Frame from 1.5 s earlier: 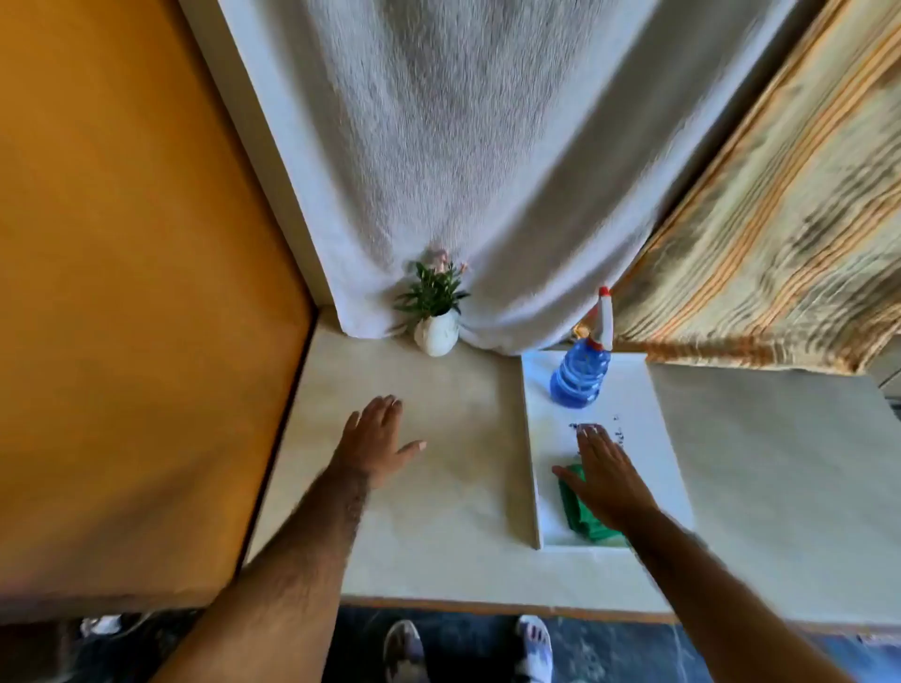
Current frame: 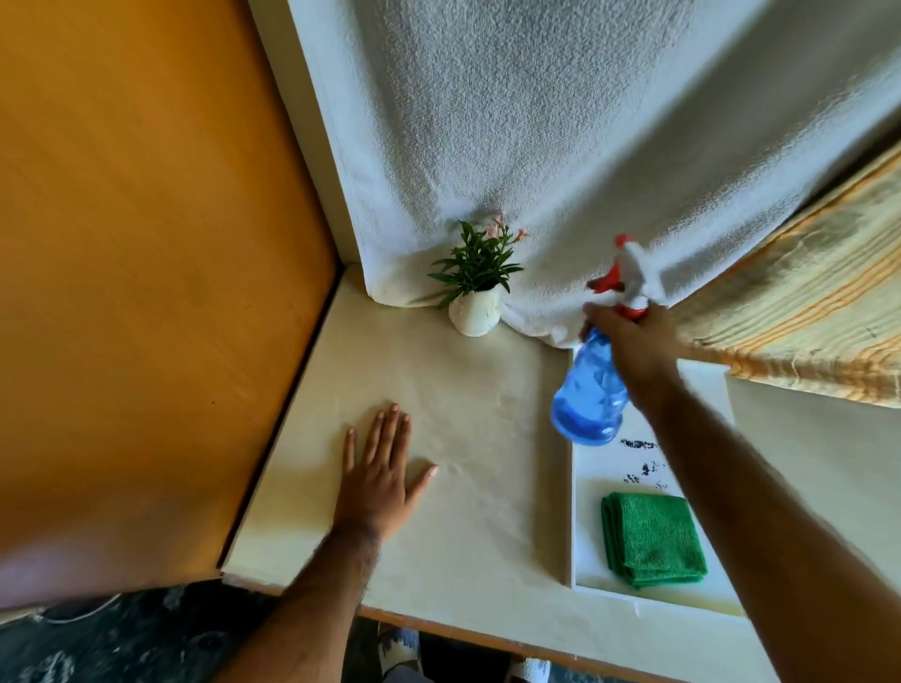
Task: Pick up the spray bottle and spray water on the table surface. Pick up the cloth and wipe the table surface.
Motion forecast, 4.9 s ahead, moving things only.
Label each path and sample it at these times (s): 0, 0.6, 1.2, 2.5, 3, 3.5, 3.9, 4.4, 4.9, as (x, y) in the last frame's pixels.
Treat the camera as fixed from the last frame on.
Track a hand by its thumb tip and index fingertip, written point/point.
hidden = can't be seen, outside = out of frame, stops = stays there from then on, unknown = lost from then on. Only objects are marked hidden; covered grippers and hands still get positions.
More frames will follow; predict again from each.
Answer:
blue spray bottle: (601, 369) (509, 424) (524, 393) (656, 382) stops
green cloth: (653, 537) (653, 537) (653, 537) (653, 537) (652, 522) (464, 343) (453, 318) (441, 344) (462, 340)
right hand: (589, 311)/(592, 295) (467, 357)/(480, 372) (505, 338)/(508, 331) (622, 582)/(648, 533) (658, 564)/(647, 513) (482, 363)/(463, 343) (472, 344)/(452, 328) (482, 363)/(439, 351) (485, 358)/(458, 353)

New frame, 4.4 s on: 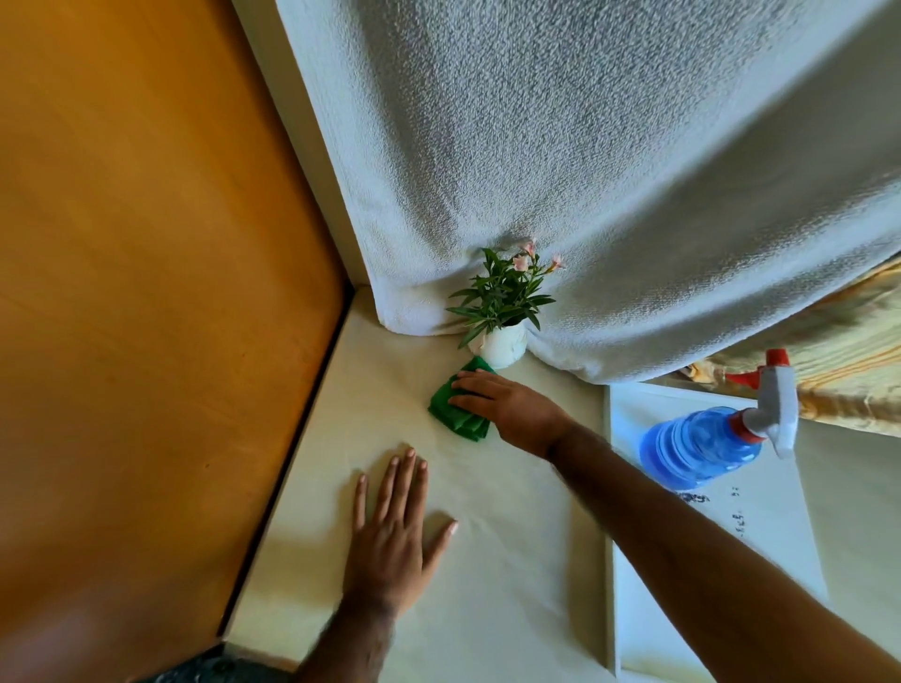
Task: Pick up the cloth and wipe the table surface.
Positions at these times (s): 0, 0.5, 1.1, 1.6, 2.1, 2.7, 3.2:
green cloth: (463, 399) (488, 391) (494, 375) (487, 371) (482, 408) (714, 578) (704, 606)
right hand: (508, 406)/(459, 392) (510, 399)/(481, 395) (505, 396)/(485, 381) (500, 386)/(476, 375) (518, 404)/(478, 395) (730, 586)/(699, 549) (623, 633)/(660, 537)

